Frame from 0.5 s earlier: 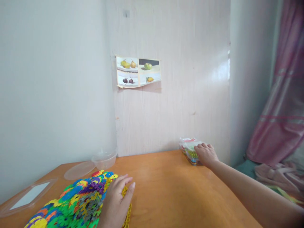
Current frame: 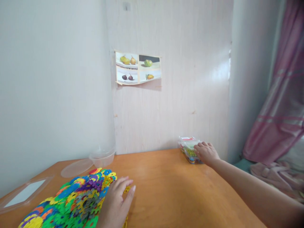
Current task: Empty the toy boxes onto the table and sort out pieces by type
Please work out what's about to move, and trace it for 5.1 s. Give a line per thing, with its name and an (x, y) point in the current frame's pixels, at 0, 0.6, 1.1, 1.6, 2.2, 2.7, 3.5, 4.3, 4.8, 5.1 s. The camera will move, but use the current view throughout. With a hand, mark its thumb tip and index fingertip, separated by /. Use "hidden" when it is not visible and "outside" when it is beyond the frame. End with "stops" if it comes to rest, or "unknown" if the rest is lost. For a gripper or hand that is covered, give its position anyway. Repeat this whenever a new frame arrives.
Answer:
deep clear plastic box: (192, 149) (194, 148) (195, 148) (184, 152) (141, 186) (140, 187) (139, 188) (141, 188) (141, 190) (141, 190)
plain clear rectangular lid: (193, 144) (194, 144) (196, 143) (185, 146) (142, 180) (139, 182) (138, 181) (147, 160) (132, 173) (55, 172)
bunch of green square pieces: (191, 151) (194, 151) (196, 150) (183, 154) (140, 190) stops
left hand: (134, 188)/(134, 183) (181, 147)/(181, 150) (192, 144)/(191, 148) (175, 151)/(172, 155) (128, 183)/(126, 192) (127, 184)/(125, 193) (121, 180)/(127, 191) (124, 181)/(117, 173) (113, 182)/(117, 177) (44, 198)/(38, 197)
right hand: (195, 152)/(196, 150) (203, 141)/(206, 145) (205, 145)/(207, 146) (192, 147)/(193, 150) (154, 175)/(155, 175) (150, 185)/(151, 167) (145, 191)/(148, 174) (157, 169)/(154, 164) (157, 177)/(153, 162) (159, 178)/(158, 168)

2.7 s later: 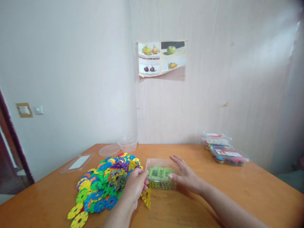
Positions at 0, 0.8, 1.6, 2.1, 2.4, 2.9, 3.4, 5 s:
plain clear rectangular lid: (161, 169) (160, 169) (169, 151) (158, 158) (97, 149) (69, 171) (36, 198) (36, 198)
left hand: (150, 169)/(147, 176) (144, 164)/(149, 175) (147, 166)/(140, 158) (138, 165)/(142, 161) (91, 167)/(87, 166) unknown
right hand: (170, 174)/(172, 158) (166, 178)/(168, 164) (179, 160)/(175, 156) (179, 168)/(175, 153) (180, 169)/(179, 160) (178, 174)/(178, 163) (171, 189)/(169, 174) (157, 183)/(155, 175)

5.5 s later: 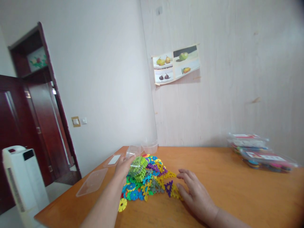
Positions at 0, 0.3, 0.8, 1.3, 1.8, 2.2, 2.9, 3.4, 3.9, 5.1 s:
deep clear plastic box: hidden hidden (125, 153) (124, 152) (129, 146) (147, 136) (148, 142) stops
right hand: (181, 186)/(177, 179) (181, 187)/(176, 181) (179, 188)/(174, 183) (149, 175)/(147, 167) (136, 155)/(136, 155) (154, 139)/(154, 139) (154, 140)/(153, 139) (156, 142)/(156, 136) (139, 176)/(139, 162) (156, 197)/(153, 175)

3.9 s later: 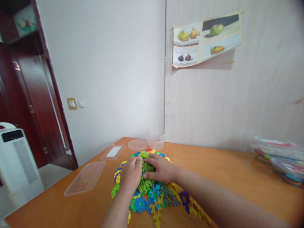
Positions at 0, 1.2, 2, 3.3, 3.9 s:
shallow clear plastic box: (290, 174) (290, 174) (297, 175) (206, 179) (206, 181)
clear lid with printed label: (294, 168) (294, 168) outside (210, 174) (213, 177)
bunch of small round gear pieces: (290, 177) (290, 177) (282, 173) (203, 182) (205, 184)
left hand: (141, 158)/(142, 160) (140, 156)/(141, 158) (169, 167)/(166, 160) (176, 174)/(177, 168) (205, 186)/(199, 165)
right hand: (146, 177)/(144, 159) (169, 211)/(164, 179) (298, 178)/(291, 168) (214, 203)/(208, 175) (227, 204)/(215, 173)

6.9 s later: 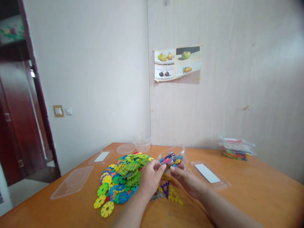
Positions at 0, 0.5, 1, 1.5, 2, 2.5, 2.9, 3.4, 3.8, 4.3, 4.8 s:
shallow clear plastic box: (172, 159) (154, 157) (140, 148) (138, 145) (152, 150) (146, 162) (140, 152) (143, 132) (141, 138) stops
bunch of small round gear pieces: (171, 160) (155, 161) (147, 171) stops
left hand: (166, 166)/(163, 169) (134, 154)/(136, 161) (132, 155)/(137, 160) (130, 155)/(136, 158) (130, 154)/(135, 156) (133, 154)/(134, 154) (129, 155)/(128, 156) (117, 156)/(118, 156) (119, 157)/(120, 158) stops
right hand: (173, 169)/(168, 160) (155, 160)/(156, 154) (142, 158)/(149, 145) (140, 151)/(147, 140) (162, 140)/(154, 149) (157, 145)/(152, 156) (146, 168)/(147, 164) (151, 137)/(151, 136) (148, 136)/(148, 135) (146, 139)/(147, 136) (145, 146)/(145, 145)

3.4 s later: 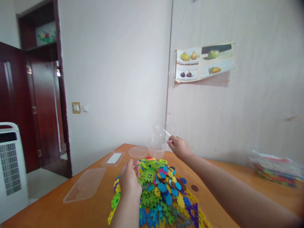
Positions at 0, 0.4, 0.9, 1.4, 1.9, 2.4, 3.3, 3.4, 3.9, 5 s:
shallow clear plastic box: (161, 136) (157, 142) (156, 143) (156, 141) stops
clear lid with printed label: (243, 196) (243, 196) (243, 196) (243, 196) (243, 196) (243, 196) (242, 196) (240, 196) (222, 181) (123, 154)
left hand: (133, 160)/(133, 161) (134, 162)/(135, 162) (135, 161)/(136, 162) (135, 161)/(136, 162) (135, 161)/(136, 162) (136, 160)/(136, 161) (164, 161)/(163, 162) (171, 164)/(169, 166) (190, 178)/(188, 181) (117, 157)/(116, 157)
right hand: (169, 142)/(169, 141) (164, 140)/(164, 139) (162, 144)/(162, 140) (159, 151)/(159, 149) (160, 151)/(161, 148) (173, 148)/(171, 144) (248, 209)/(248, 192) (247, 210)/(245, 191) (236, 189)/(233, 181) (209, 184)/(206, 182)

